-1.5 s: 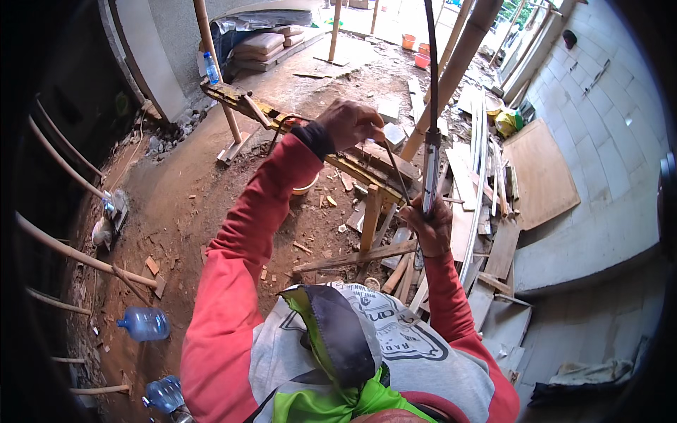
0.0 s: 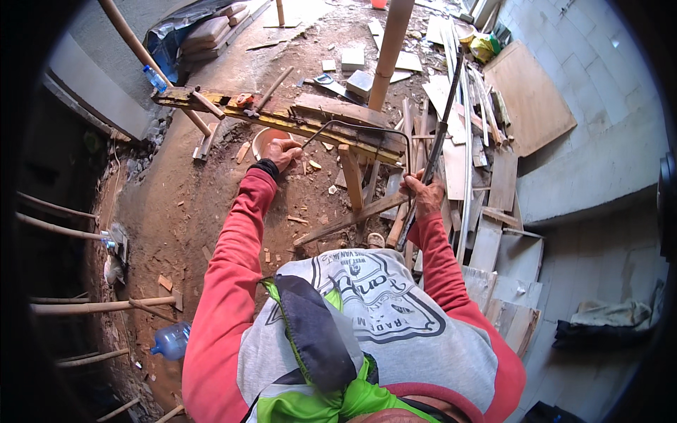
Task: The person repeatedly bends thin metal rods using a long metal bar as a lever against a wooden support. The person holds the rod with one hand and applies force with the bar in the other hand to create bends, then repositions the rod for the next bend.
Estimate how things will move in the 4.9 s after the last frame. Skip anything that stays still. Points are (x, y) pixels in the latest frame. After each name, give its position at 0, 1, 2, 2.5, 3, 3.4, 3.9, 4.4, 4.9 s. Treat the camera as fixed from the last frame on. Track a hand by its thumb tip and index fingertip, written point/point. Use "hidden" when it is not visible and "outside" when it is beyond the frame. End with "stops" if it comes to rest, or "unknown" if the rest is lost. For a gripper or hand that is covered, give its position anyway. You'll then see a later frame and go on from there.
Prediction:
thin bent metal rod: (365, 127) (361, 120) (361, 110) (306, 48) (284, 68) (278, 70) (273, 70) (300, 134) (312, 185)
long metal bending bar: (439, 143) (420, 145) (418, 139) (449, 129) (436, 173) (439, 189) (439, 184) (430, 181) (417, 203)
left hand: (299, 150)/(302, 150) (300, 128)/(300, 125) (301, 125)/(301, 123) (272, 87)/(275, 89) (260, 113)/(267, 113) (259, 120)/(268, 120) (253, 123)/(265, 122) (279, 157)/(293, 150) (306, 185)/(291, 181)
right hand: (409, 177)/(417, 176) (397, 164)/(404, 162) (402, 154)/(407, 152) (434, 158)/(435, 161) (426, 219)/(431, 219) (424, 232)/(430, 232) (425, 234)/(431, 235) (420, 233)/(426, 232) (433, 256)/(441, 249)

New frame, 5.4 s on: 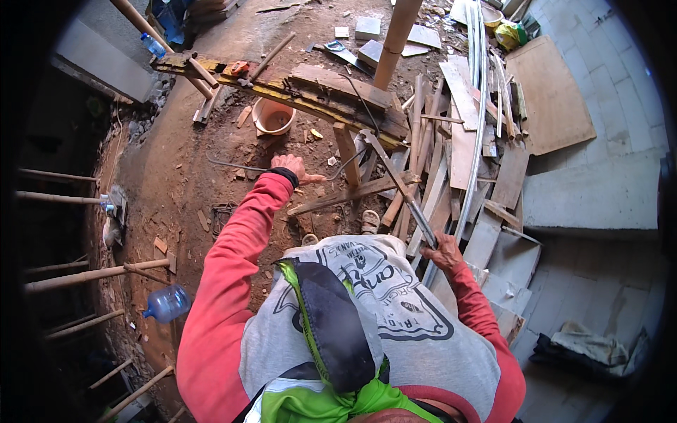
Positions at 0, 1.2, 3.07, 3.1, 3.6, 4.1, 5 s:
thin bent metal rod: (317, 178) (321, 149) (308, 146) (308, 147) (305, 143) (304, 140) (292, 149)
long metal bending bar: (408, 199) (420, 194) (411, 190) (411, 190) (407, 189) (410, 181) (389, 200)
left hand: (323, 180)/(295, 169) (315, 150)/(307, 157) (304, 146)/(287, 160) (303, 146)/(287, 160) (300, 143)/(286, 154) (300, 140)/(283, 152) (287, 147)/(277, 154)
right hand: (424, 253)/(434, 246) (438, 234)/(441, 234) (443, 219)/(443, 225) (443, 218)/(445, 225) (437, 218)/(438, 223) (440, 207)/(444, 218) (413, 232)/(425, 246)

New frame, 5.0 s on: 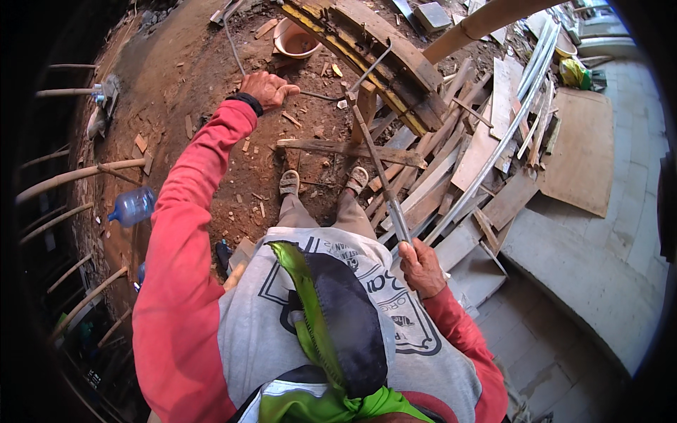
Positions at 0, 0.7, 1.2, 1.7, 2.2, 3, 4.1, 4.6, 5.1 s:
thin bent metal rod: (304, 92) (294, 107) (321, 107) (334, 128) (342, 137) (355, 117) (336, 114) (337, 125) (342, 139)
long metal bending bar: (390, 197) (348, 183) (393, 193) (418, 202) (422, 213) (388, 184) (414, 206) (408, 193) (411, 194)
left hand: (298, 89)/(284, 92) (287, 112)/(276, 124) (316, 117)/(305, 131) (330, 138)/(320, 136) (342, 140)/(330, 161) (359, 121)/(357, 143) (326, 113)/(317, 122) (331, 132)/(319, 141) (343, 144)/(351, 148)
right hand: (401, 244)/(407, 260) (346, 238)/(350, 246) (394, 242)/(389, 255) (431, 252)/(428, 270) (429, 261)/(431, 276) (382, 232)/(381, 247) (410, 252)/(405, 268) (414, 233)/(414, 249) (419, 230)/(423, 246)

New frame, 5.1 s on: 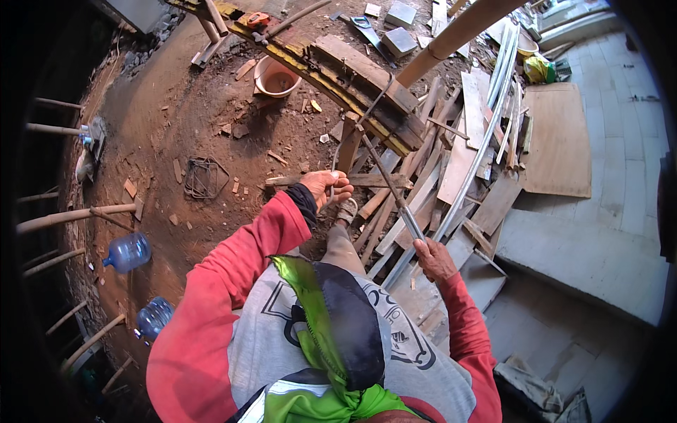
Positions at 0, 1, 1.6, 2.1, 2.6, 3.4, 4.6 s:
thin bent metal rod: (334, 167) (324, 145) (326, 138) (325, 138) (322, 141) (320, 134) (323, 155)
long metal bending bar: (404, 209) (403, 200) (404, 195) (424, 196) (399, 198) (414, 199) (411, 190)
left hand: (336, 171)/(343, 175) (322, 145)/(329, 155) (321, 143)/(323, 149) (313, 141)/(311, 142) (322, 147)/(326, 156) (313, 139)/(307, 141) (330, 164)/(328, 183)
right hand: (417, 240)/(422, 255) (418, 237)/(424, 251) (418, 236)/(428, 243) (439, 226)/(446, 240) (411, 234)/(418, 250) (428, 228)/(435, 249) (428, 231)/(432, 243)

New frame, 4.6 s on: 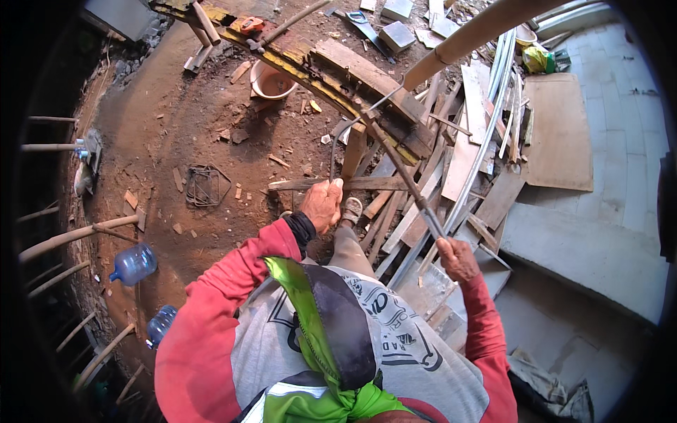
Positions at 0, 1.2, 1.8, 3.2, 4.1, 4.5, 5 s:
thin bent metal rod: (332, 172) (319, 184) (308, 175) hidden hidden hidden outside
long metal bending bar: (421, 202) (421, 242) (408, 242) (432, 125) (432, 104) (390, 96) (493, 122)
left hand: (340, 182)/(338, 201) (309, 177)/(313, 196) (298, 170)/(301, 187) unknown
right hand: (438, 243)/(442, 253) (439, 274)/(444, 294) (419, 281)/(424, 291) (411, 237)/(394, 232) (411, 214)/(399, 210) (354, 217)/(347, 211) (432, 203)/(450, 205)

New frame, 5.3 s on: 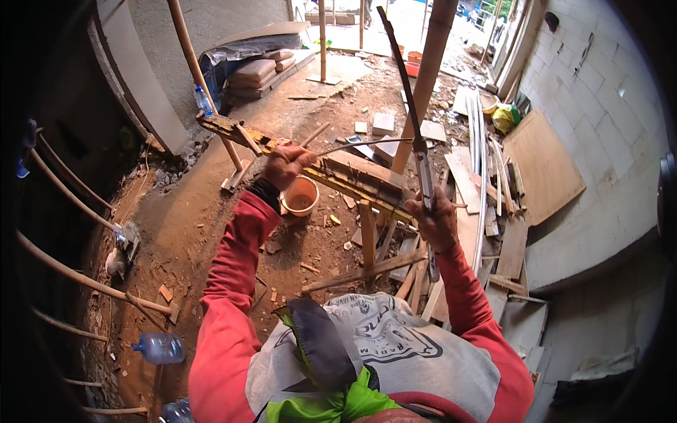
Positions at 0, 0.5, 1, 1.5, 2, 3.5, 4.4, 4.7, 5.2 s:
thin bent metal rod: (320, 154) (352, 268) (348, 194) (356, 243) (359, 246) (356, 212) (367, 190) (371, 173) (379, 185)
long metal bending bar: (420, 148) (421, 263) (446, 259) (416, 283) (411, 293) (433, 252) (453, 213) (444, 228) (437, 239)
left hand: (314, 157)/(314, 160) (351, 263)/(347, 263) (345, 197)/(340, 202) (353, 247)/(344, 245) (357, 250)/(347, 250) (355, 215)/(352, 215) (301, 200)/(303, 197) (324, 161)/(330, 158) (332, 172)/(339, 167)
right hand: (410, 200)/(422, 201) (423, 306)/(430, 312) (436, 302)/(437, 307) (423, 313)/(427, 325) (414, 321)/(418, 334) (426, 291)/(436, 291) (431, 244)/(447, 250) (424, 245)/(428, 251) (419, 252)/(423, 257)

